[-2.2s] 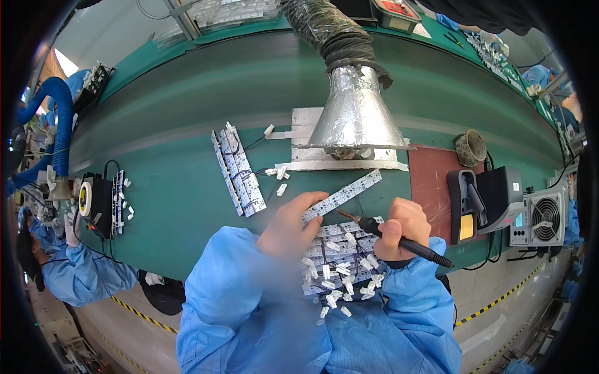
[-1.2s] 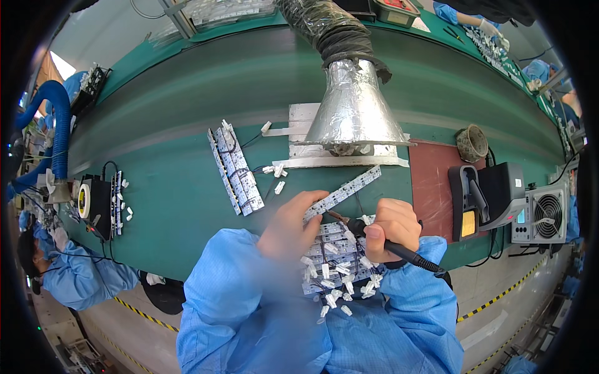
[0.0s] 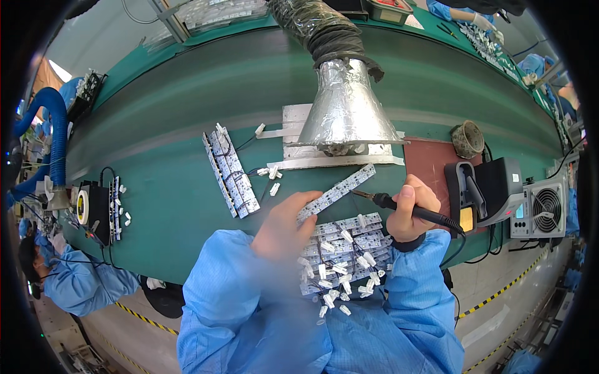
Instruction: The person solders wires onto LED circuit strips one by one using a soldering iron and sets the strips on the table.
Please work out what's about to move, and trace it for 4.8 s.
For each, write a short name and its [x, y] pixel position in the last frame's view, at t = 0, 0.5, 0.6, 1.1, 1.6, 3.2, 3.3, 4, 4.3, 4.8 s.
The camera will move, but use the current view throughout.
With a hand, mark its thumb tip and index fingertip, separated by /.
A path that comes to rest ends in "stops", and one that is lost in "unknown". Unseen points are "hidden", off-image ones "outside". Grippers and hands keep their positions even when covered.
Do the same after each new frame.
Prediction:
black soldering iron: [408, 209] [406, 208] [406, 209] [430, 200] [423, 192] [446, 184] [445, 184] [438, 185] stops
white LED strip with wires: [337, 192] [336, 192] [336, 192] [333, 193] [332, 193] [210, 193] [197, 183] [212, 163] stops
left hand: [313, 217]/[317, 195] [313, 218]/[317, 196] [313, 217]/[317, 195] [313, 218]/[317, 195] [305, 223]/[308, 199] [209, 238]/[210, 214] [202, 231]/[200, 208] [244, 214]/[222, 173] [240, 208]/[219, 173] [294, 238]/[293, 218]
right hand: [404, 186]/[400, 202] [401, 186]/[399, 201] [401, 186]/[399, 201] [438, 176]/[424, 192] [423, 168]/[413, 185] [460, 166]/[446, 178] [460, 165]/[446, 178] [450, 163]/[436, 180] stops

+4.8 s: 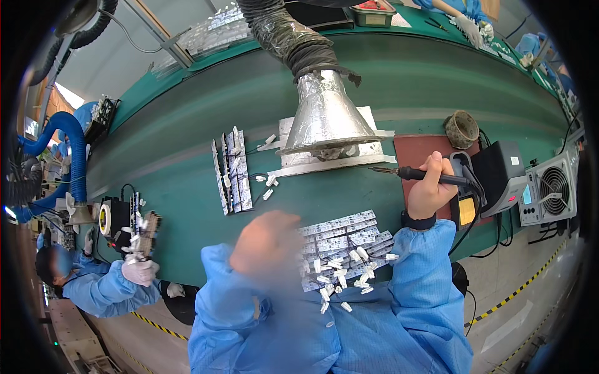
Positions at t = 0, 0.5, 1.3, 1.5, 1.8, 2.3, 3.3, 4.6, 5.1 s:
black soldering iron: [427, 176] [435, 188] [357, 230] [357, 231] [355, 230] [354, 230] hidden [413, 191] [404, 191]
white LED strip with wires: [329, 225] [328, 189] [325, 189] [324, 189] [325, 189] [323, 190] [323, 189] [315, 192] [315, 191]
left hand: [295, 238]/[293, 219] [308, 217]/[307, 204] [308, 215]/[310, 196] [308, 215]/[310, 195] [308, 215]/[310, 195] [308, 215]/[309, 196] [308, 218]/[309, 197] [296, 225]/[299, 205] [295, 225]/[298, 204]
right hand: [436, 153]/[424, 172] [451, 168]/[438, 187] [342, 216]/[353, 222] [339, 216]/[351, 224] stops

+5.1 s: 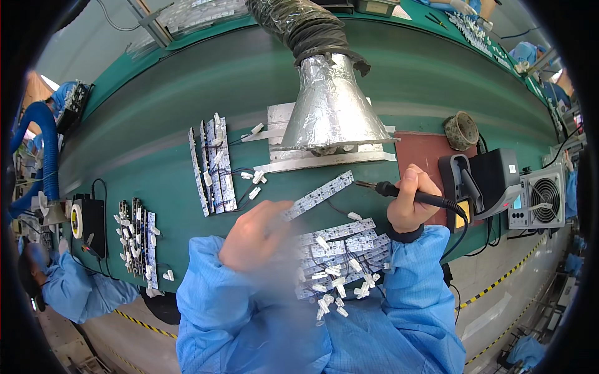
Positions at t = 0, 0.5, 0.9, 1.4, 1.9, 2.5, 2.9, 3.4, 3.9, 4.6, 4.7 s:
black soldering iron: [408, 194] [408, 195] [414, 192] [429, 187] [421, 187] [422, 189] [425, 187] [426, 185] [426, 185] [404, 220] [392, 226]
white LED strip with wires: [197, 172] [197, 172] [197, 172] [197, 172] [197, 172] [200, 172] [201, 86] [210, 83] stops
white LED strip with wires: [316, 196] [321, 199] [322, 204] [269, 234] [179, 179] [189, 182] [194, 87] [202, 86] stops
bunch of white LED strips: [218, 165] [218, 165] [218, 165] [218, 165] [218, 165] [214, 169] [214, 81] [225, 77] stops
white LED strip with wires: [329, 234] [329, 234] [329, 234] [329, 234] [329, 234] [329, 234] [329, 234] [329, 234] [324, 236] [319, 199] [318, 199]
left hand: [286, 228]/[289, 205] [286, 228]/[288, 205] [286, 227]/[287, 202] [249, 238]/[244, 213] [194, 196]/[185, 179] [238, 211]/[209, 160] [221, 110]/[198, 86] [239, 149]/[227, 132] [290, 239]/[293, 215] [295, 217]/[301, 196] [296, 216]/[302, 195]
right hand: [408, 170]/[400, 186] [407, 171]/[400, 186] [416, 167]/[405, 183] [439, 166]/[424, 183] [431, 163]/[415, 179] [431, 164]/[414, 179] [435, 164]/[420, 180] [437, 162]/[420, 176] [436, 161]/[421, 178] [414, 200]/[404, 212] [398, 208]/[392, 218]

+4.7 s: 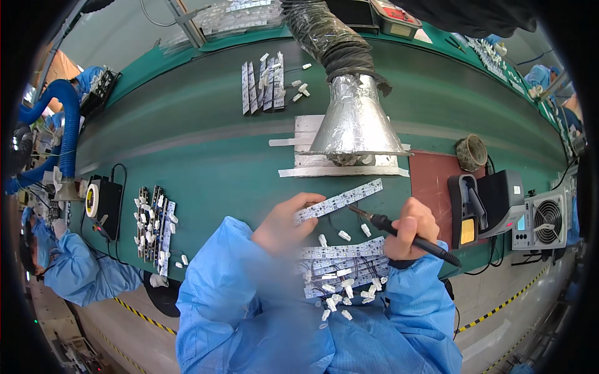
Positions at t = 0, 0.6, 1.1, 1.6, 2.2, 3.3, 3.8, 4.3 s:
black soldering iron: [402, 232] [383, 244] [381, 243] [379, 242] [409, 227] [405, 218] [430, 209] [427, 204]
right hand: [409, 215]/[403, 225] [375, 228]/[381, 236] [373, 227]/[379, 235] [371, 226]/[377, 234] [414, 209]/[407, 219] [404, 198]/[401, 213] [436, 187]/[424, 199] [431, 181]/[422, 198]

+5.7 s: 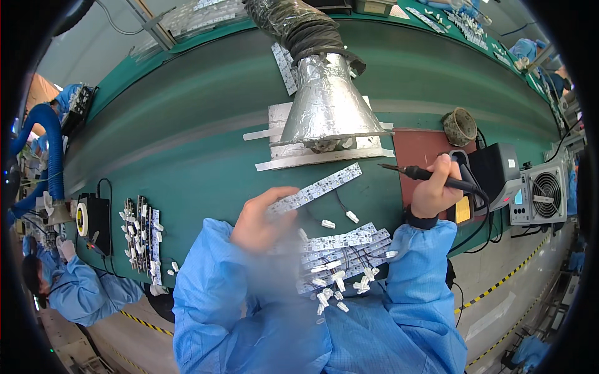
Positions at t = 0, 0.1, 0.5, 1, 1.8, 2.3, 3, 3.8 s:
black soldering iron: [434, 178] [437, 178] [432, 178] [433, 178] [384, 226] [364, 230] [360, 230] [392, 206]
white LED strip with wires: [316, 190] [309, 192] [225, 181] stops
white LED strip with wires: [328, 241] [328, 241] [328, 241] [329, 242] [329, 186] stops
left hand: [291, 214]/[294, 193] [284, 216]/[287, 194] [213, 210]/[206, 190] [291, 252]/[295, 236] [303, 209]/[308, 188] [304, 211]/[311, 191] [305, 209]/[308, 189] [304, 217]/[306, 196]
right hand: [442, 155]/[429, 172] [446, 154]/[433, 171] [443, 154]/[430, 173] [444, 153]/[430, 171] [380, 203]/[383, 216] [351, 212]/[368, 224] [347, 214]/[357, 222] [384, 183]/[390, 201]

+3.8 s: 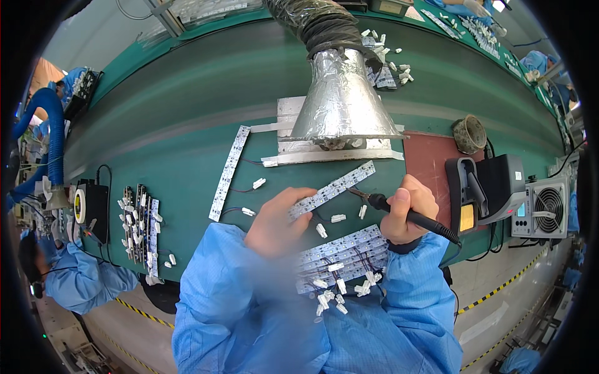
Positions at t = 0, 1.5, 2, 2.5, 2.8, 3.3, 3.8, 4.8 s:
black soldering iron: [401, 211] [424, 192] [420, 191] [419, 190] [437, 189] [451, 185] [449, 184] [445, 182]
white LED strip with wires: [333, 189] [329, 190] [329, 190] [330, 190] [331, 190] [345, 225] [350, 241] [214, 176]
right hand: [394, 187]/[398, 205] [429, 168]/[417, 181] [424, 166]/[414, 186] [422, 165]/[414, 184] [449, 167]/[434, 184] [466, 165]/[448, 180] [464, 165]/[447, 180] [459, 158]/[441, 175]

